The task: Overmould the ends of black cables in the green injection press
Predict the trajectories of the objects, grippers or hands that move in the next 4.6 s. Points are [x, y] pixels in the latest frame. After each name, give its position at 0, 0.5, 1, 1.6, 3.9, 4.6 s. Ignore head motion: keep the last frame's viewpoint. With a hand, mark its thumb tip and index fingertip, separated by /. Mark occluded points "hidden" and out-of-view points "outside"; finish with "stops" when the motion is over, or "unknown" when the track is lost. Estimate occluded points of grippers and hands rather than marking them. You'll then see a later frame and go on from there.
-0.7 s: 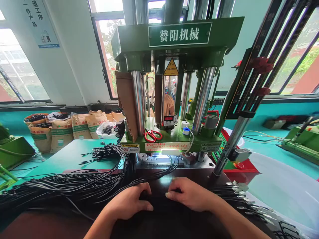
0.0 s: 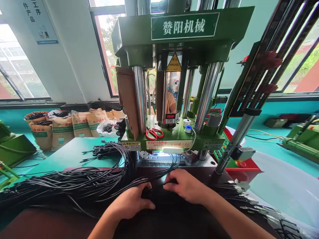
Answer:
slotted metal jig bar: [160, 162] [160, 162] [160, 162] [160, 162] [201, 173] [206, 189]
bunch of black cables with silver connectors: hidden hidden hidden hidden [187, 209] [195, 215]
left hand: [152, 208]/[151, 193] [152, 206]/[150, 191] [152, 199]/[150, 194] [149, 190]/[150, 184] [200, 211]/[193, 216] [216, 216]/[204, 224]
right hand: [165, 189]/[164, 185] [163, 191]/[162, 188] [164, 199]/[161, 192] [201, 186]/[195, 184] [211, 184]/[200, 176] [210, 196]/[197, 189]

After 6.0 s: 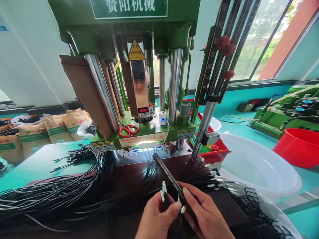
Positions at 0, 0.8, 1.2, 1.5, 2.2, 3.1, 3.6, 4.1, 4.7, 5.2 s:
slotted metal jig bar: [173, 184] [172, 184] [172, 185] [175, 185] [175, 189] [173, 191] [173, 194] [173, 195] [178, 193] [177, 195]
bunch of black cables with silver connectors: [167, 201] [168, 201] [166, 199] [163, 195] [168, 204] [167, 205] [166, 207] [166, 206] [156, 206] [163, 205]
left hand: [182, 203]/[175, 207] [180, 201]/[179, 212] [179, 200]/[177, 210] [173, 195]/[172, 196] [177, 200]/[173, 215] [174, 205]/[172, 216] [176, 203]/[173, 215] [176, 203]/[173, 214] [164, 196]/[161, 202] [170, 198]/[166, 202]
right hand: [182, 188]/[174, 185] [181, 190]/[173, 186] [180, 192]/[172, 187] [184, 190]/[176, 186] [183, 193]/[174, 191] [181, 196]/[172, 193] [181, 197]/[171, 194] [181, 200]/[170, 194] [185, 197]/[176, 193] [183, 197]/[175, 194]

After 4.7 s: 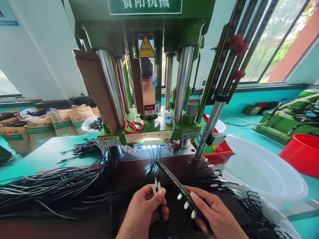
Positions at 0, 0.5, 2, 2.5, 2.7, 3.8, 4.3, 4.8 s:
slotted metal jig bar: [180, 189] [180, 191] [179, 195] [177, 196] stops
bunch of black cables with silver connectors: [159, 200] [166, 201] [164, 212] [170, 212] stops
left hand: [167, 191]/[164, 197] [173, 194]/[168, 198] [155, 188]/[155, 189] [164, 187]/[163, 201] [165, 187]/[164, 201] [160, 185]/[158, 194] stops
right hand: [188, 193]/[178, 189] [187, 193]/[178, 190] [187, 196]/[176, 195] [187, 197]/[175, 196] [186, 198]/[175, 195] [189, 196]/[179, 195] [188, 198]/[177, 196] [186, 198]/[174, 198]

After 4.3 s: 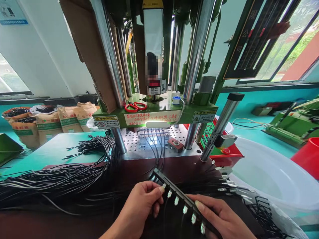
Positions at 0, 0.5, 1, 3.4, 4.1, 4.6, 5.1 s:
slotted metal jig bar: [183, 199] [182, 199] [192, 170] [188, 170] [188, 170] [188, 170] [195, 174]
bunch of black cables: [159, 160] [159, 160] [159, 160] hidden [62, 128] [91, 143] hidden
bunch of black cables with silver connectors: [174, 212] [174, 213] [189, 185] [183, 187] [183, 187] [183, 187] [186, 188]
right hand: [194, 202]/[182, 198] [193, 202]/[179, 200] [202, 180]/[199, 180] unknown

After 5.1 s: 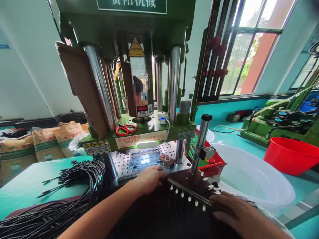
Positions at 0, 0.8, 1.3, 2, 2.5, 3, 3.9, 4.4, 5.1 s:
bunch of black cables with silver connectors: [183, 208] [153, 177] [155, 181] [149, 188] [148, 192] [146, 194] [153, 183] stops
left hand: [161, 183]/[166, 180] [132, 150]/[133, 152] unknown
right hand: [215, 209]/[208, 198] [159, 145]/[158, 146] [153, 144]/[154, 143] [146, 158]/[144, 158] [142, 158]/[141, 158] [141, 159]/[140, 159] [156, 154]/[155, 154] stops

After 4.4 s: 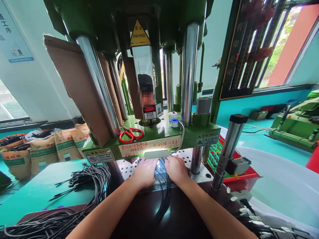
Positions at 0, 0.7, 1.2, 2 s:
left hand: [153, 175]/[160, 159] [157, 171]/[162, 158] [151, 168]/[158, 159] [152, 167]/[153, 163]
right hand: [168, 160]/[165, 160] [168, 162]/[166, 162] [165, 160]/[164, 160] [158, 162]/[156, 159]

